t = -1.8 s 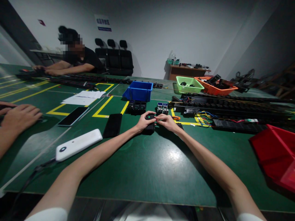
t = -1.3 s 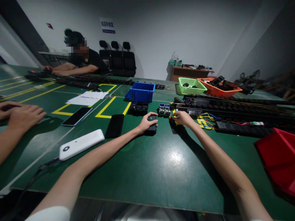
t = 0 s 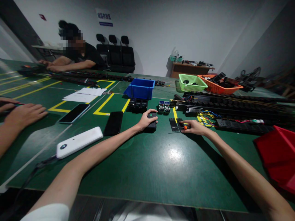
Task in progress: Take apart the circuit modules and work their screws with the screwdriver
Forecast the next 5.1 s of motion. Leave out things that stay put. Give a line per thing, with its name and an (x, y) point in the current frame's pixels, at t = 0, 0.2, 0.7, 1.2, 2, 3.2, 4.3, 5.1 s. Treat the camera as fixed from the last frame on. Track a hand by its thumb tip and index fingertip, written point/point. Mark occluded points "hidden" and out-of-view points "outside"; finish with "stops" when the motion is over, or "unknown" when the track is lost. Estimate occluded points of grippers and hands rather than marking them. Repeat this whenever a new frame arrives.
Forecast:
orange-handled screwdriver: (184, 128) (184, 125) (175, 128) (176, 121) (172, 116) (174, 117) (171, 115) (171, 113)
right hand: (182, 131)/(180, 123) (182, 129)/(180, 121) (173, 129)/(172, 122) (175, 124)/(174, 119) (170, 117)/(170, 114) (176, 117)/(174, 117) (175, 114)/(175, 116) (174, 113)/(177, 112)

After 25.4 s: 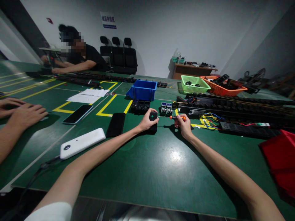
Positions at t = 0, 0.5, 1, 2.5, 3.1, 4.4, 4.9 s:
orange-handled screwdriver: (175, 117) (175, 118) (175, 118) (177, 117) (168, 124) hidden hidden
black circuit module: (153, 116) (154, 116) (153, 117) (152, 116) (155, 117) (163, 116) (164, 117)
left hand: (159, 119)/(157, 113) (160, 119)/(157, 114) (160, 119)/(156, 115) (157, 117)/(154, 113) (157, 118)/(155, 112) (163, 123)/(163, 110) (163, 125)/(165, 113)
right hand: (178, 116)/(179, 118) (178, 116)/(179, 117) (177, 117)/(179, 117) (180, 115)/(181, 117) (169, 126)/(165, 123) (167, 121)/(166, 113) (168, 122)/(167, 114)

